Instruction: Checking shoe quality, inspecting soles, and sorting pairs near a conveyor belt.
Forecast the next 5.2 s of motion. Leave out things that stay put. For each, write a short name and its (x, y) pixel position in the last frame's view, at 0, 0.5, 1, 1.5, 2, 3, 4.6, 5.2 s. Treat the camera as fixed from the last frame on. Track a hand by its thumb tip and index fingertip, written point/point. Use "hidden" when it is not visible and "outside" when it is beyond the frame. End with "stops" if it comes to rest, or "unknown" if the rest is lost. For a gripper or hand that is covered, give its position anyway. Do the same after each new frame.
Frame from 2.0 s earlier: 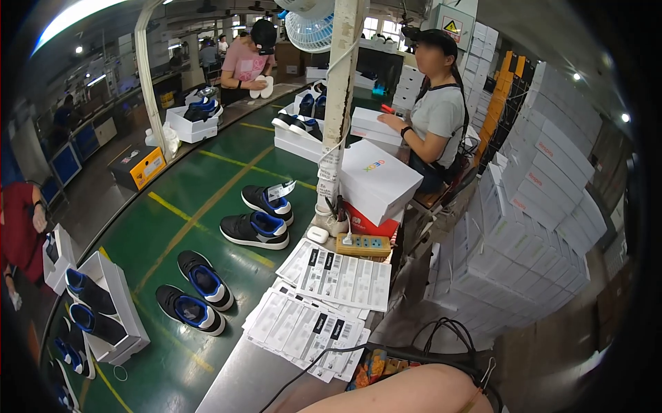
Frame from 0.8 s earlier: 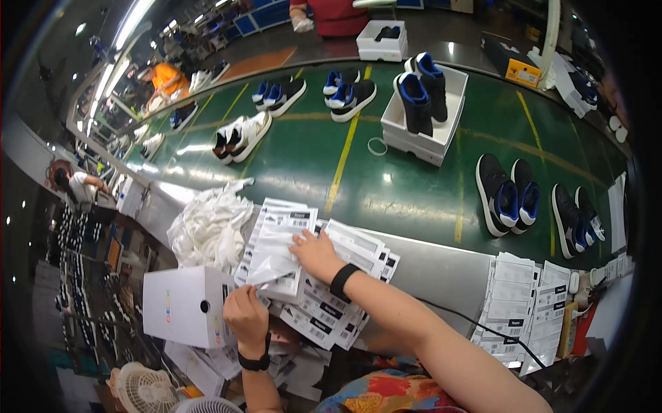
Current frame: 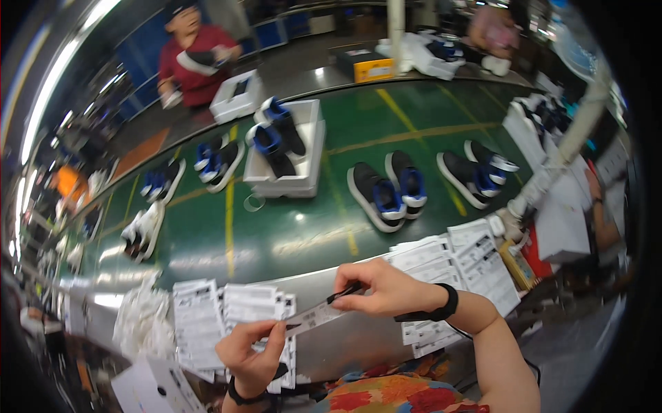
barcode label: (321, 312) (403, 171) (421, 174) (465, 163) stops
left hand: (277, 323)/(268, 326) (276, 316)/(264, 291) (323, 299)/(332, 279) (343, 241)/(350, 239) (344, 245)/(352, 241) (353, 246)/(360, 244) (360, 242)/(366, 243) (509, 209)/(508, 217)
right hand: (335, 306)/(340, 298) (404, 173)/(413, 168) (414, 188)/(431, 162) (395, 326)/(396, 298) (399, 319)/(399, 295) (405, 312)/(405, 299) (390, 322)/(396, 299) (597, 242)/(597, 238)

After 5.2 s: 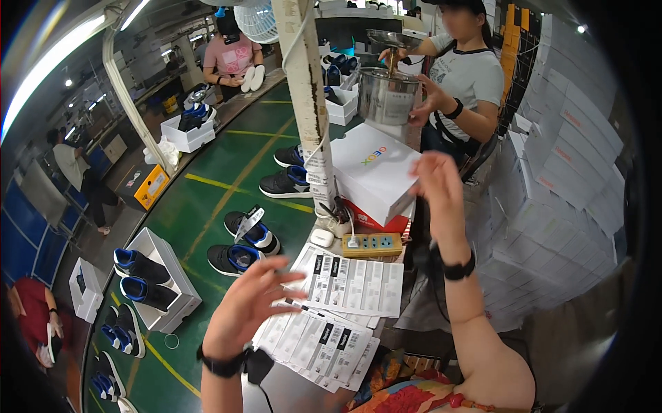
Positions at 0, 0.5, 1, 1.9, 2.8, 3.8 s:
metal plunger can: (390, 93) (423, 146) (355, 228) (97, 389) (89, 372) (90, 382)
left hand: (267, 270)/(287, 260) (424, 136)/(399, 138) (281, 197)/(324, 200) (94, 398)/(95, 388) (87, 379)/(91, 374) (85, 385)/(89, 382)
right hand: (420, 169)/(420, 162) (457, 131)/(449, 125) (482, 226)/(434, 149) outside/(282, 403) outside/(287, 404) outside/(286, 406)

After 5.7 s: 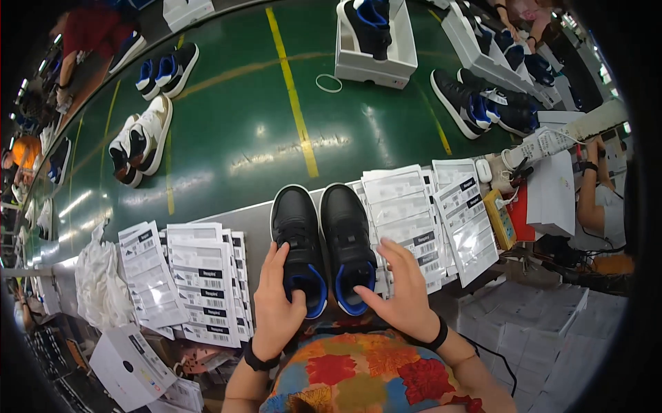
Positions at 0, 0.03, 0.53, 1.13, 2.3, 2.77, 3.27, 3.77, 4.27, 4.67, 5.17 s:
black sneaker with blue lining: (298, 248) (297, 250) (299, 251) (294, 267) (245, 133) (258, 101) (247, 123) (263, 114) (310, 115) stops
black sneaker with blue lining: (348, 246) (347, 247) (342, 243) (350, 242) (363, 124) (342, 96) (296, 108) (301, 124) (348, 109) stops
barcode label: (137, 243) (137, 243) (137, 243) (137, 243) (137, 243) (137, 243) (137, 243) (137, 243) (137, 243) (128, 253) (118, 249)
left hand: (292, 288)/(283, 242) (291, 291)/(283, 245) (299, 268)/(302, 252) (288, 193)/(284, 194) (212, 173)/(246, 146) (230, 126)/(226, 111) (176, 181)/(174, 167) unknown
right hand: (367, 285)/(376, 253) (366, 283)/(376, 247) (349, 264)/(350, 247) (326, 183)/(329, 186) (410, 138)/(357, 131) (370, 104)/(360, 94) (280, 138)/(300, 93) (305, 118)/(311, 92) (234, 220)/(223, 198) (193, 296)/(176, 282) (178, 286)/(170, 274)

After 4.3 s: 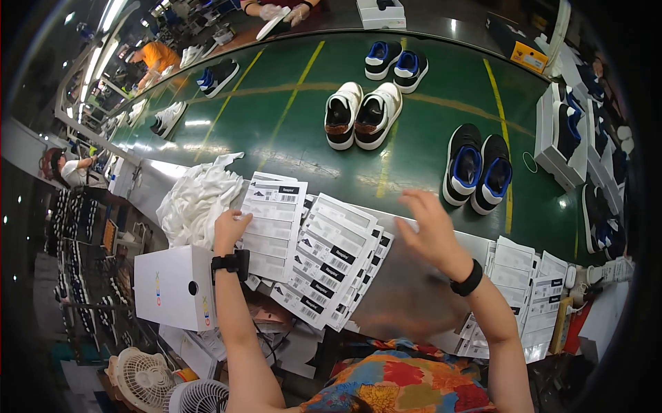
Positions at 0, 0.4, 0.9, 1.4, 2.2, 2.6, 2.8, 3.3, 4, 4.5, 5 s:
black sneaker with blue lining: (382, 59) (382, 59) (382, 59) (382, 59) (382, 59) (382, 59) (382, 59) (382, 59) (382, 59) (382, 59) (441, 88)
black sneaker with blue lining: (410, 70) (410, 70) (410, 70) (410, 70) (410, 70) (410, 70) (410, 70) (410, 70) (410, 70) (449, 62) (460, 87)
pair of white sneakers: (362, 116) (362, 116) (362, 116) (362, 116) (362, 116) (362, 116) (362, 116) (362, 116) (362, 116) (348, 111) (335, 116)
barcode label: (275, 193) (274, 194) (279, 185) (404, 146) (556, 175) (549, 182) stops
barcode label: hidden hidden hidden hidden hidden hidden hidden (365, 214) (352, 228) stops
white label backing sheet: (269, 229) (268, 230) (271, 222) (422, 178) (378, 215) (451, 266) (481, 246) (470, 324) (497, 299) stops
bundle of white label sheets: (269, 231) (269, 233) (272, 225) (406, 182) (372, 217) (438, 266) (454, 256) (348, 264) (338, 263) stops
left hand: (251, 215)/(237, 213) (264, 212)/(251, 210) (265, 208)/(263, 203) (363, 240)/(357, 233) (346, 200)/(372, 195) (450, 226)/(483, 239) (424, 230)/(446, 216) (321, 266)/(326, 242) (365, 196)/(374, 156) (346, 149)/(331, 135) (335, 154)/(324, 140)
right hand: (399, 222)/(402, 199) (301, 264)/(292, 243) (300, 248)/(298, 233) (339, 236)/(360, 210) (538, 177)/(542, 179) (472, 237)/(475, 212) (502, 223)/(510, 206) (474, 328)/(498, 301) (521, 284)/(539, 269) (427, 91)/(431, 66) (448, 75)/(453, 76)

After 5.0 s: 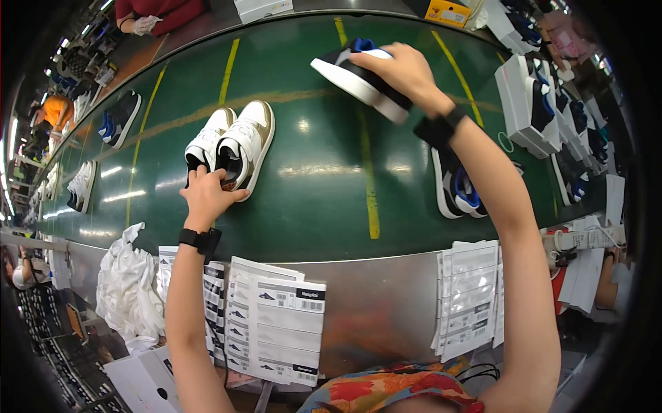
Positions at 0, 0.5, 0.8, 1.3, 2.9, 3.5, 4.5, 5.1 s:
black sneaker with blue lining: (357, 85) (390, 301) (383, 313) (359, 314) (356, 333) (341, 206) (350, 141) (365, 150)
black sneaker with blue lining: (383, 77) (448, 233) (450, 220) (408, 292) (414, 323) (440, 208) (403, 138) (412, 143)
pair of white sneakers: (230, 148) (290, 130) stops
barcode label: (291, 296) (291, 296) (291, 296) (291, 296) (291, 296) (291, 296) (291, 296) (272, 297)
bundle of white label sheets: (287, 332) (287, 332) (287, 332) (287, 332) (287, 332) (287, 332) (287, 332) (274, 330)
left hand: (242, 195)/(225, 181) (307, 317)/(303, 291) (329, 395)/(329, 338) (338, 348)/(322, 311) (387, 327)/(377, 316) (295, 274)/(341, 247) (379, 192)/(368, 162) (268, 325)/(244, 292)
right hand: (363, 63)/(369, 61) (471, 328)/(456, 313) (433, 374)/(439, 356) (363, 373)/(390, 365) (416, 323)/(425, 309) (491, 249)/(446, 233) (390, 172)/(417, 149) (294, 290)/(304, 290)

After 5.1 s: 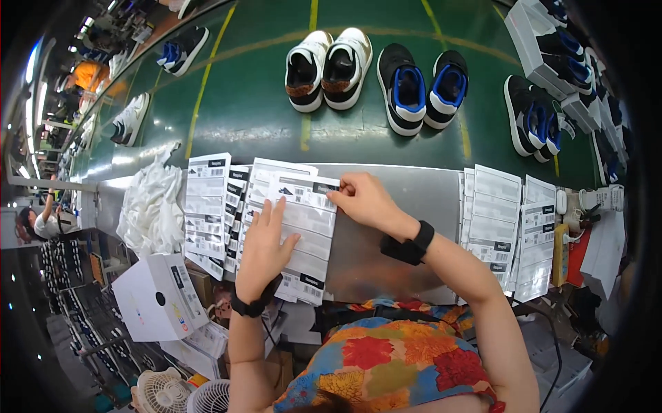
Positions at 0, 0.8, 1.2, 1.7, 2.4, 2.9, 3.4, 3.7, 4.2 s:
black sneaker with blue lining: (401, 89) (401, 89) (401, 89) (401, 89) (379, 147) (453, 255) (455, 265) (503, 260) (554, 274)
barcode label: (307, 192) (307, 181) (372, 234) (468, 75) (474, 73) stops
bundle of white label sheets: (302, 237) (314, 226) (329, 227) stops
left hand: (296, 239)/(276, 198) (291, 227)/(272, 191) (301, 208)/(291, 187) (301, 206)/(290, 162) (394, 173)/(439, 175) (452, 316)/(456, 297) (475, 295)/(477, 274) (522, 281)/(519, 265) (578, 224)/(578, 260)
right hand: (329, 196)/(339, 200) (371, 165)/(377, 141) (415, 250)/(421, 242) (466, 75)/(499, 75) (491, 281)/(509, 241) (528, 323)/(558, 269) (527, 337)/(563, 282) (576, 308)/(586, 268) (590, 317)/(589, 304)

